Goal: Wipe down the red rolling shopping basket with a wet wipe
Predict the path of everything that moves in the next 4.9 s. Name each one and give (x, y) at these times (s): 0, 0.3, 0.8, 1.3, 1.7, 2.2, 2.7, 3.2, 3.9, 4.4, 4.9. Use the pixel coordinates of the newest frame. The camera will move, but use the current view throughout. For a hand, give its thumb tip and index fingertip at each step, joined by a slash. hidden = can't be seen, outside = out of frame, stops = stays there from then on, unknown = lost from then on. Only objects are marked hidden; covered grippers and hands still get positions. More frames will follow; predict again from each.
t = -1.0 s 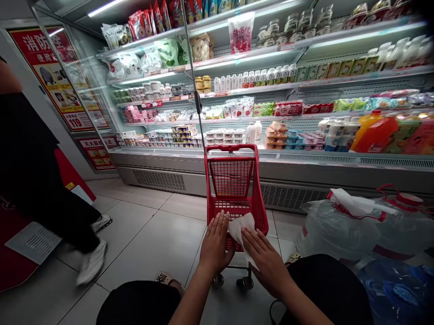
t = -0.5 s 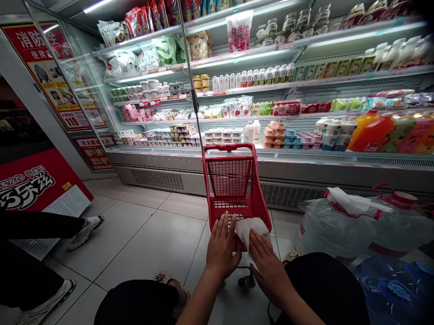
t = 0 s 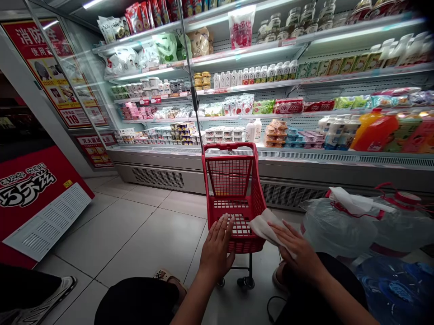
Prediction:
red rolling shopping basket: (233, 199) (233, 198) (230, 198) (227, 194) (222, 196) (221, 196) (221, 198) (221, 200) (222, 203) stops
white wet wipe: (269, 228) (264, 211) (264, 226) (258, 227) (266, 221) (258, 230) (271, 222) (249, 218) (246, 220) (290, 224) (242, 219)
left hand: (230, 247)/(234, 221) (231, 249)/(237, 223) (237, 254)/(242, 224) (256, 259)/(260, 225) (230, 237)/(237, 210) (243, 242)/(248, 213) (224, 224)/(229, 200) (224, 224)/(230, 203) (235, 229)/(238, 206) (231, 232)/(237, 206) (236, 229)/(239, 206)
right hand: (278, 246)/(264, 228) (271, 221)/(265, 205) (265, 253)/(259, 230) (257, 241)/(256, 221) (268, 235)/(261, 216) (254, 246)/(250, 223) (267, 237)/(265, 216) (250, 232)/(245, 211) (244, 231)/(242, 210) (288, 241)/(286, 220) (242, 233)/(239, 212)

